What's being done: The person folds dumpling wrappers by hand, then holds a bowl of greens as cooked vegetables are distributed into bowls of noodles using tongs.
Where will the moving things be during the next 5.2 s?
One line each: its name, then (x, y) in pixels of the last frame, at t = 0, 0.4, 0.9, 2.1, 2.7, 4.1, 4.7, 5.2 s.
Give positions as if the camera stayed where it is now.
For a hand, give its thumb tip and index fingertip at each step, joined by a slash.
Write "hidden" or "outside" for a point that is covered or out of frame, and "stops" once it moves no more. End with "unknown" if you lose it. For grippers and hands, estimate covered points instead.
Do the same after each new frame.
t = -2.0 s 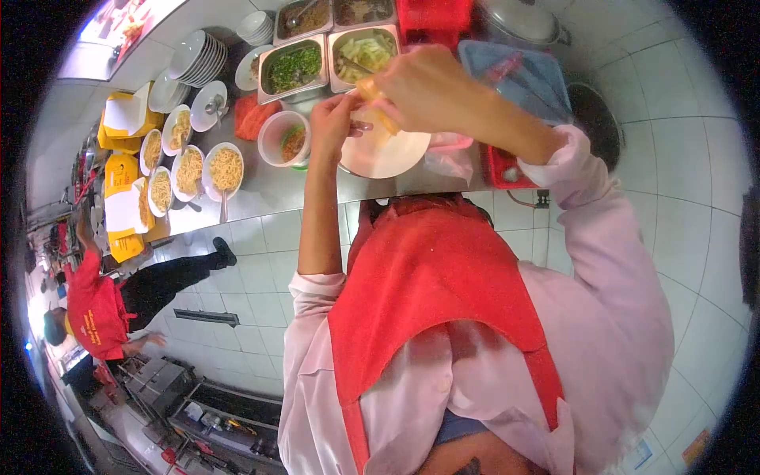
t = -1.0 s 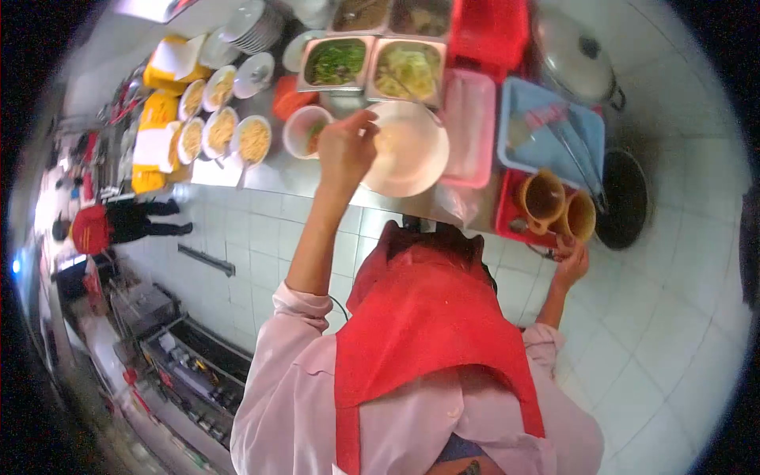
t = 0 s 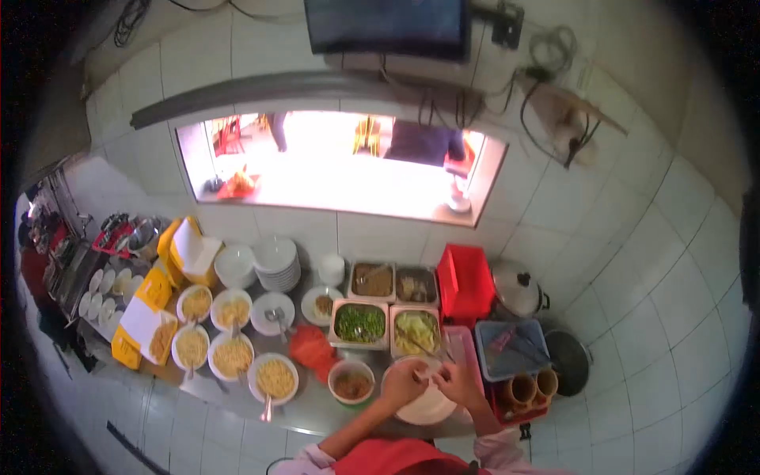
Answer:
small clear plastic bag of broth: (427, 380) (433, 384) (429, 384) (432, 388) (434, 387) (414, 393) (416, 389) (414, 385)
left hand: (425, 375)/(425, 366) (423, 376)/(419, 369) (429, 377)/(422, 374) (431, 387)/(434, 379) (425, 387)/(422, 385) (419, 396)/(424, 382) (423, 389)/(419, 386) (422, 386)/(416, 385)
right hand: (434, 374)/(440, 372) (440, 383)/(445, 383) (421, 394)/(427, 371) (438, 378)/(434, 372) (443, 377)/(445, 381) (422, 389)/(421, 388) (426, 389)/(426, 386) (421, 382)/(423, 379)

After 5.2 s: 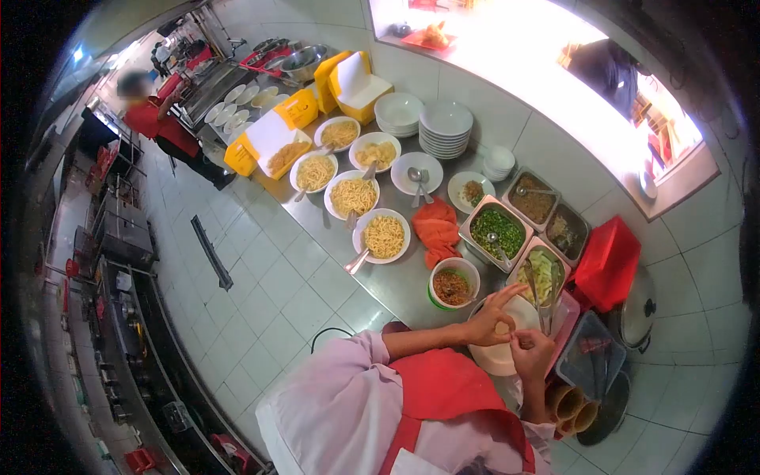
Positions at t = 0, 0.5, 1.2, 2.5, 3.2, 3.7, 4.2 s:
small clear plastic bag of broth: (505, 330) (505, 327) (513, 332) (509, 335) (511, 338) (583, 359) hidden
left hand: (510, 336)/(507, 331) (509, 335)/(510, 330) (518, 330)/(521, 328) (516, 335)/(515, 331) (515, 336)/(517, 334) (514, 347)/(529, 338) (370, 297)/(406, 281)
right hand: (513, 333)/(516, 332) (514, 335)/(516, 332) (522, 332)/(526, 329) (524, 329)/(522, 332) (522, 341)/(520, 340) (591, 358)/(587, 365) (584, 314)/(592, 311)

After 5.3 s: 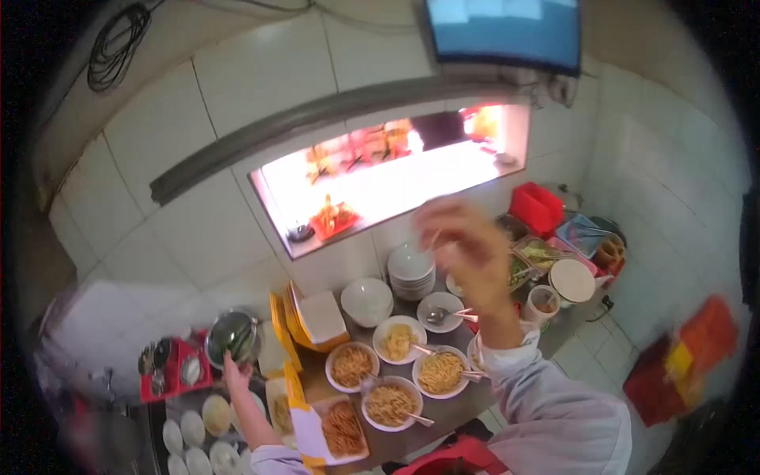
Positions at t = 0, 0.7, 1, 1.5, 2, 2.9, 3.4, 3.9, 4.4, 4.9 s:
steel bowl of cooked greens: (234, 340) (224, 334) (217, 343) (360, 372) (385, 372) (371, 390) (376, 394) (236, 380) (233, 346) (236, 350)
metal serving tongs: hidden hidden (257, 367) (373, 394) (414, 378) (405, 371) (408, 370) (361, 350) (420, 348) (461, 327)
left hand: (226, 348)/(236, 354) (217, 358)/(220, 360) (215, 387)/(214, 387) (361, 415)/(353, 406) (384, 408)/(381, 408) (381, 424)/(378, 424) (377, 431)/(376, 429) (235, 403)/(235, 405) (226, 366)/(229, 364) (318, 445)/(329, 452)

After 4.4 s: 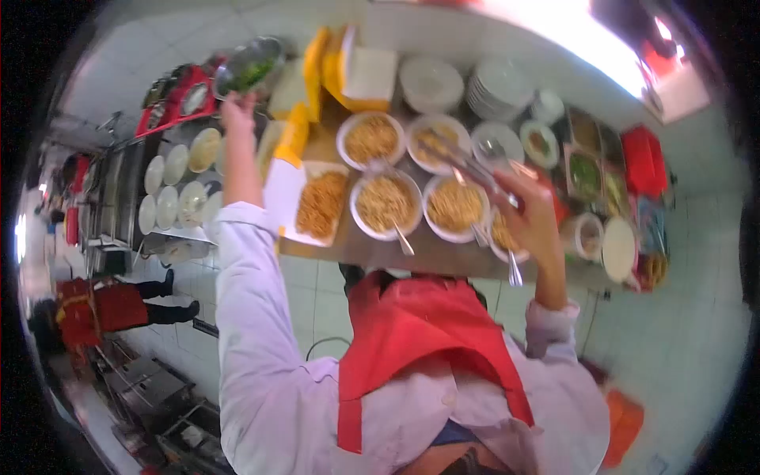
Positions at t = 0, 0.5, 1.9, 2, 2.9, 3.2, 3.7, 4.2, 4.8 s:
metal serving tongs: (463, 163) (515, 179) (445, 255) (450, 254) (438, 225) stops
left hand: (231, 89)/(236, 88) (272, 211)/(280, 226) (412, 295)/(411, 299) (412, 294)/(410, 298) (406, 289)/(404, 295) stops
right hand: (498, 192)/(500, 171) (546, 204)/(546, 196) (479, 270)/(477, 256) (479, 268)/(478, 254) (471, 239)/(471, 235) (470, 235)/(471, 238) (466, 238)/(470, 241) (471, 240)/(473, 237) (471, 236)/(471, 232)

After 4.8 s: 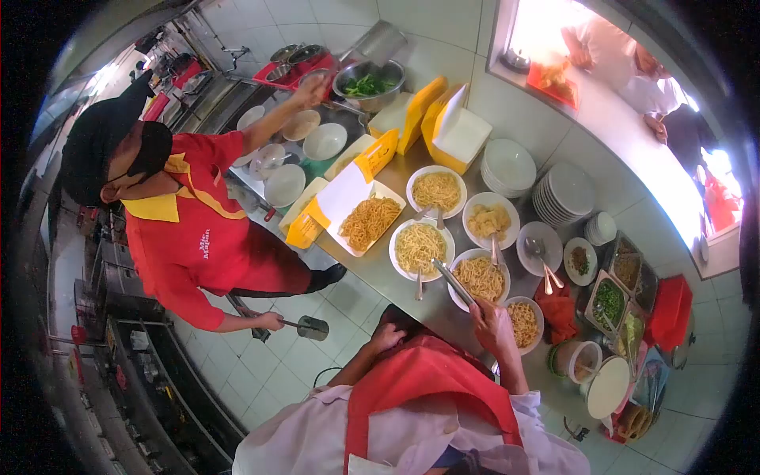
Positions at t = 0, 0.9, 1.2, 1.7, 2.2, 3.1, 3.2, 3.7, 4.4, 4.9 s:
steel bowl of cooked greens: (368, 84) (368, 82) (366, 82) (364, 86) (363, 79) (412, 217) (410, 219) (413, 219) (420, 229) (395, 243)
metal serving tongs: (455, 284) (406, 88) (372, 71) (384, 63) (382, 94) (462, 214) (466, 219) (432, 237) (421, 251) (455, 204)
left hand: (405, 328)/(400, 334) (361, 89)/(365, 96) (356, 92)/(356, 91) (341, 95)/(340, 95) (336, 100)/(334, 99) (384, 246)/(379, 244) (382, 247)/(378, 243) (390, 249)/(384, 244) (397, 256)/(393, 249) (368, 271)/(362, 270)
right hand: (475, 303)/(477, 302) (427, 101)/(435, 103) (383, 68)/(389, 67) (401, 57)/(409, 57) (401, 91)/(417, 93) (493, 218)/(495, 214) (497, 216)/(500, 211) (464, 228)/(471, 222) (441, 253)/(452, 249) (489, 202)/(488, 197)

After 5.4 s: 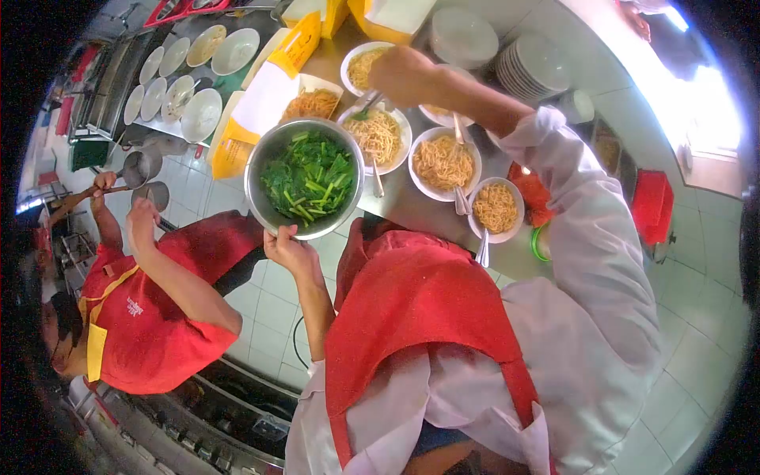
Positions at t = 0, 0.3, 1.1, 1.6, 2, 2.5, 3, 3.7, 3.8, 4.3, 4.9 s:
steel bowl of cooked greens: (304, 178) (301, 190) (316, 175) (291, 193) (296, 197) (297, 193) (309, 169) (294, 190) (287, 194) (285, 188) (315, 156)
metal serving tongs: (372, 101) (368, 103) (360, 130) (363, 106) (373, 98) (380, 102) (357, 134) (381, 103) (384, 103) (370, 136) (359, 125)
left hand: (290, 223)/(281, 217) (287, 234)/(278, 228) (300, 217)/(295, 218) (281, 232)/(274, 234) (285, 237)/(278, 238) (286, 231)/(279, 240) (294, 211)/(288, 217) (280, 229)/(274, 237) (275, 232)/(270, 241) (275, 229)/(270, 236) (302, 198)/(297, 204)
right hand: (397, 87)/(396, 84) (391, 94)/(389, 88) (396, 112)/(397, 109) (393, 91)/(391, 87) (399, 95)/(399, 89) (422, 87)/(423, 84) (396, 119)/(385, 109) (429, 95)/(423, 86) (435, 95)/(428, 84) (419, 125)/(421, 116) (400, 121)/(409, 117)

